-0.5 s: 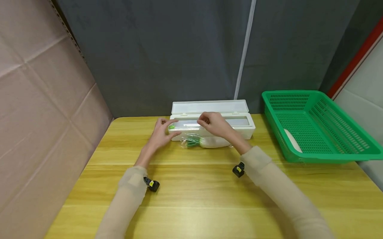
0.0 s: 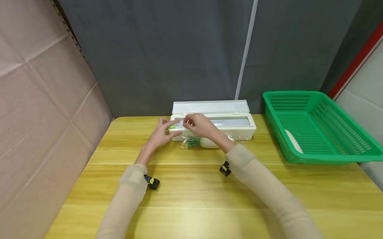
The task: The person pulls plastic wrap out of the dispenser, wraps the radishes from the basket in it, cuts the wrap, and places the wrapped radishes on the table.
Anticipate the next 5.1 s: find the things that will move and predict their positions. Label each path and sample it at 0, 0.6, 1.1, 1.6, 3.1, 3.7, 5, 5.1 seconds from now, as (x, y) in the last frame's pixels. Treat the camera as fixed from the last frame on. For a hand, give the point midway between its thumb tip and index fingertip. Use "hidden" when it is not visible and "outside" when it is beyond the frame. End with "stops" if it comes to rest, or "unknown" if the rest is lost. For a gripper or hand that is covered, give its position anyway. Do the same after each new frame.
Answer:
green sliding cutter: (172, 127) (172, 127) (172, 127) (172, 127) (174, 127) (176, 127) (189, 126) (191, 126)
right hand: (183, 126) (172, 126) (172, 127) (172, 127) (176, 127) (176, 127) (191, 126) (192, 126)

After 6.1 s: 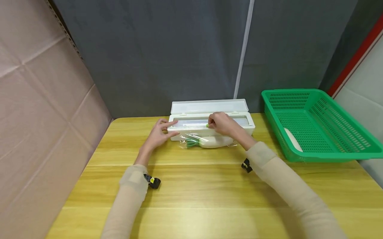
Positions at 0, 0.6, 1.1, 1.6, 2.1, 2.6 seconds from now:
green sliding cutter: (208, 125) (210, 125) (216, 125) (232, 126) (244, 124) (246, 124)
right hand: (209, 126) (212, 126) (218, 126) (235, 125) (246, 125) (249, 125)

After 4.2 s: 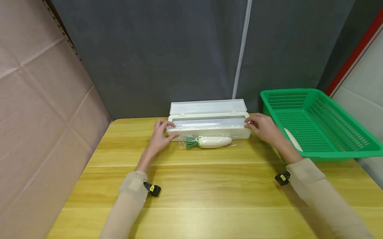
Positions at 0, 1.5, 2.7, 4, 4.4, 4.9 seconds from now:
left hand: (176, 132) (176, 139) (177, 146) (181, 147) (181, 143) (187, 140)
right hand: (247, 125) (245, 129) (246, 141) (241, 143) (240, 137) (234, 137)

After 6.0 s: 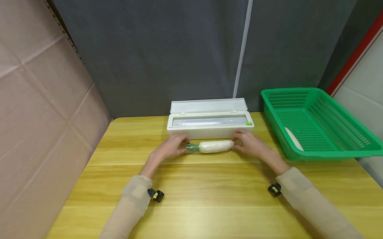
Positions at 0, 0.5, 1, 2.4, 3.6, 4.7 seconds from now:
white radish with green leaves: (210, 147) (211, 147) (212, 142) (212, 131) (219, 133) (219, 134)
sheet of clear plastic wrap: (210, 147) (211, 147) (212, 142) (212, 131) (219, 133) (219, 134)
left hand: (189, 148) (188, 149) (186, 140) (181, 130) (187, 138) (188, 132)
right hand: (232, 146) (235, 146) (238, 141) (247, 131) (252, 127) (233, 138)

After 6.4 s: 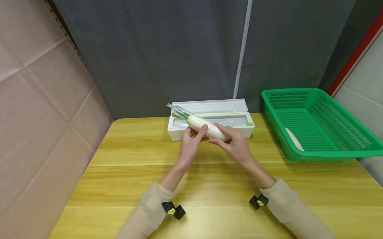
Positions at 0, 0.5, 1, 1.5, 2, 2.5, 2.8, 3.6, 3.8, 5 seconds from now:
white radish with green leaves: (201, 125) (197, 123) (189, 121) (180, 121) (170, 121) (160, 123) (155, 124) (142, 129) (138, 130) (127, 136)
sheet of clear plastic wrap: (201, 125) (197, 123) (189, 121) (180, 121) (170, 121) (160, 123) (155, 124) (142, 129) (138, 130) (127, 136)
left hand: (205, 125) (201, 123) (193, 120) (183, 119) (173, 120) (163, 122) (157, 123) (143, 129) (138, 131) (125, 138)
right hand: (212, 134) (211, 133) (210, 136) (214, 132) (223, 126) (232, 121) (237, 120) (246, 120) stops

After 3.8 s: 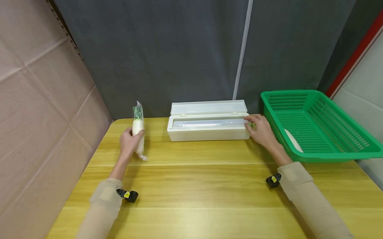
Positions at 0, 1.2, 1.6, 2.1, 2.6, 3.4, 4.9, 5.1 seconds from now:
white radish with green leaves: (138, 131) (127, 137) stops
sheet of clear plastic wrap: (138, 131) (127, 137) stops
left hand: (138, 131) (125, 139) (122, 136) (128, 130) (152, 128) (176, 126) (175, 122) (176, 121)

